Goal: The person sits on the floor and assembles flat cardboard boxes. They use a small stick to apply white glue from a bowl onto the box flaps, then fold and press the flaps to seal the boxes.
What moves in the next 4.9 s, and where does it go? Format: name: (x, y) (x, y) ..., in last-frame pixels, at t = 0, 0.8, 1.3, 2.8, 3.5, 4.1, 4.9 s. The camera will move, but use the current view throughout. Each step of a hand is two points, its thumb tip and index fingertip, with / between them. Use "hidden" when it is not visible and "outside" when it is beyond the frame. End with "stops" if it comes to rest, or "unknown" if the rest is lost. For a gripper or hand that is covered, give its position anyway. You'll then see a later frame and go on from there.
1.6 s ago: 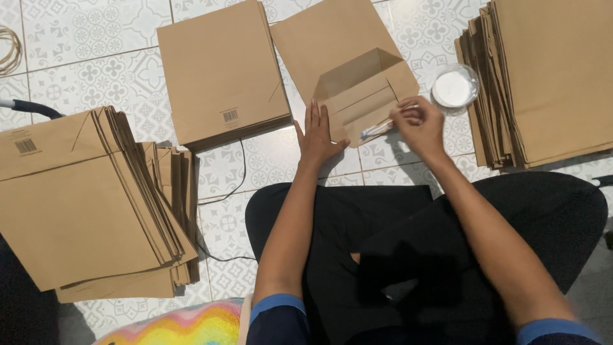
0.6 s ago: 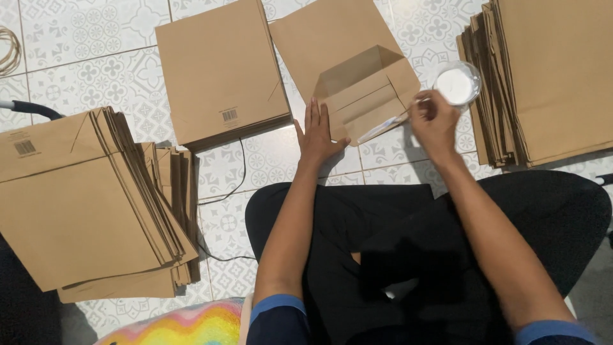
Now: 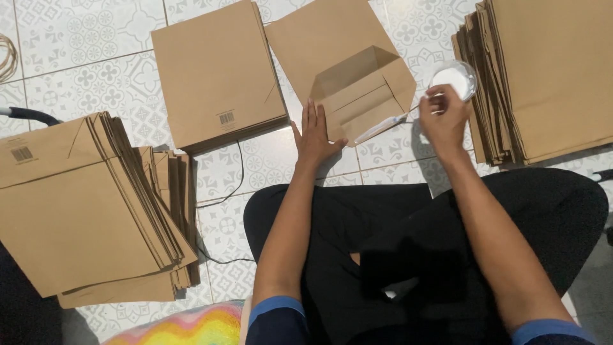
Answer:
brown paper bag with open bottom flaps: (339, 65) (341, 64) (343, 79) (357, 90) (351, 84) stops
small glue applicator stick: (418, 107) (408, 113) (472, 76) (474, 67) (359, 102) (348, 118) (346, 118)
left hand: (347, 141)/(321, 106) (348, 141)/(321, 106) (338, 159)/(318, 118) (329, 133)/(332, 112) (334, 141)/(337, 110) (331, 147)/(335, 109) (331, 148)/(335, 107)
right hand: (423, 100)/(426, 94) (413, 102)/(414, 96) (489, 71)/(486, 68) (501, 55)/(515, 54) (367, 92)/(372, 84) (351, 115)/(350, 110) (349, 117)/(349, 114)

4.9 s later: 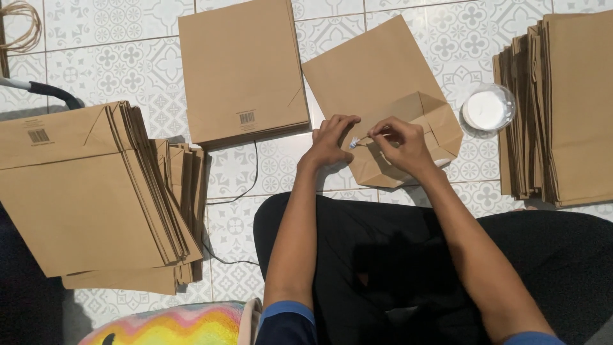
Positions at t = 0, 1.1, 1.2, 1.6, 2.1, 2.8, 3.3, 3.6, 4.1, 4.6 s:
brown paper bag with open bottom flaps: (380, 99) (379, 114) (379, 114) (381, 114) (381, 112) (380, 111) (381, 105) stops
small glue applicator stick: (371, 135) (528, 113) (532, 114) (518, 98) (505, 106) (511, 104) (377, 135) (371, 134) (374, 131) (380, 127)
left hand: (349, 161)/(359, 119) (333, 160)/(354, 128) (337, 162)/(352, 127) (344, 164)/(351, 125) (347, 164)/(353, 123) (348, 161)/(353, 125) (355, 159)/(357, 120) stops
right hand: (374, 135)/(374, 131) (553, 99)/(564, 102) (562, 100)/(572, 103) (522, 97)/(528, 96) (511, 107)/(512, 101) (528, 98)/(531, 96) (383, 132)/(385, 131) (378, 134)/(376, 131) (376, 134)/(376, 132) (385, 126)/(387, 125)

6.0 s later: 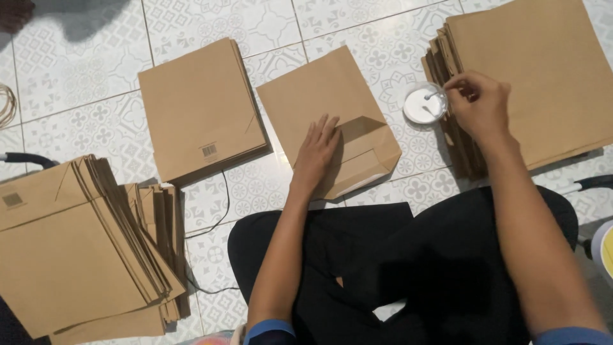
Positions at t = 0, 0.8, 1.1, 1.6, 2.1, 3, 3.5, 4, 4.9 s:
small glue applicator stick: (443, 90) (432, 95) (431, 94) (432, 94) (402, 103) (382, 114) (383, 113) (393, 117) (386, 111)
left hand: (329, 144)/(339, 130) (351, 164)/(352, 138) stops
right hand: (452, 89)/(445, 88) (435, 94)/(430, 88) (435, 93)/(431, 87) (438, 93)/(433, 88) (413, 95)/(420, 88) (388, 110)/(388, 107) (392, 107)/(393, 104) (398, 111)/(399, 110) (392, 102)/(399, 98)

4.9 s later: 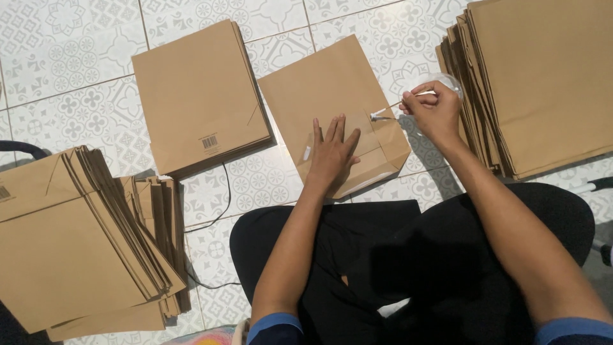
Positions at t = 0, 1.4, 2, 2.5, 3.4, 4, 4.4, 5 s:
brown paper bag with open bottom flaps: (334, 115) (334, 114) (335, 114) (334, 114) (334, 114) (334, 114) (333, 113) (325, 103)
small glue applicator stick: (397, 103) (411, 109) (451, 92) (447, 94) (406, 104) (402, 112) (406, 110) (452, 95)
left hand: (358, 158)/(359, 131) (359, 158)/(360, 132) (358, 157)/(357, 132) (357, 159)/(356, 132) (359, 158)/(360, 132) (359, 159)/(360, 132) (357, 157)/(357, 130) (381, 146)/(371, 127)
right hand: (404, 94)/(412, 90) (424, 95)/(425, 94) (458, 80)/(461, 82) (454, 85)/(455, 86) (415, 97)/(419, 93) (407, 104)/(407, 102) (412, 101)/(411, 99) (460, 92)/(460, 85)

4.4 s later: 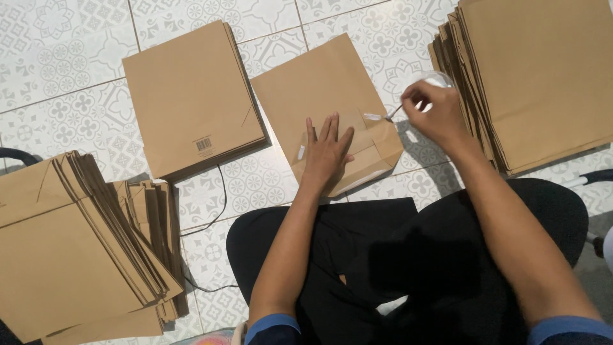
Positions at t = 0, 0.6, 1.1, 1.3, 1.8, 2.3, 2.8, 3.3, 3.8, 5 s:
brown paper bag with open bottom flaps: (328, 112) (319, 102) (319, 102) (318, 101) (313, 97) stops
small glue applicator stick: (399, 107) (444, 92) (439, 95) (437, 97) (466, 83) (396, 133) (391, 135) (393, 131) (389, 137) (402, 118)
left hand: (352, 156)/(352, 129) (376, 144)/(366, 126) (379, 159)/(366, 129) (379, 161)/(366, 129) (367, 161)/(357, 130) (370, 165)/(366, 131) stops
right hand: (405, 99)/(404, 97) (452, 89)/(452, 82) (444, 93)/(443, 88) (444, 93)/(442, 87) (479, 74)/(485, 67) (404, 128)/(405, 119) (397, 132)/(397, 125) (399, 127)/(397, 123) (396, 133)/(395, 127) (412, 115)/(413, 113)

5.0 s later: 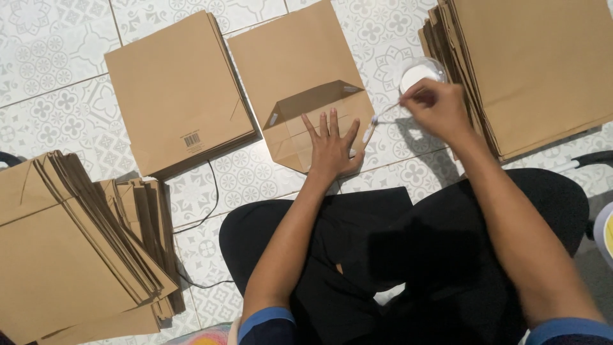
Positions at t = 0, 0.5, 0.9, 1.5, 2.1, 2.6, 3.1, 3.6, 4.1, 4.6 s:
small glue applicator stick: (393, 106) (432, 78) (431, 79) (432, 78) (438, 70) (374, 100) (311, 148) stops
left hand: (363, 154)/(359, 121) (369, 151)/(362, 118) (372, 140)/(359, 103) (293, 161)/(284, 139) (310, 164)/(295, 132) (304, 164)/(303, 141) stops
right hand: (403, 103)/(403, 100) (443, 76)/(441, 74) (440, 78)/(436, 77) (441, 76)/(438, 73) (453, 65)/(451, 65) (388, 94)/(392, 87) (320, 147)/(313, 146) (317, 153)/(311, 152) (319, 147)/(314, 147) (314, 149)/(309, 145)

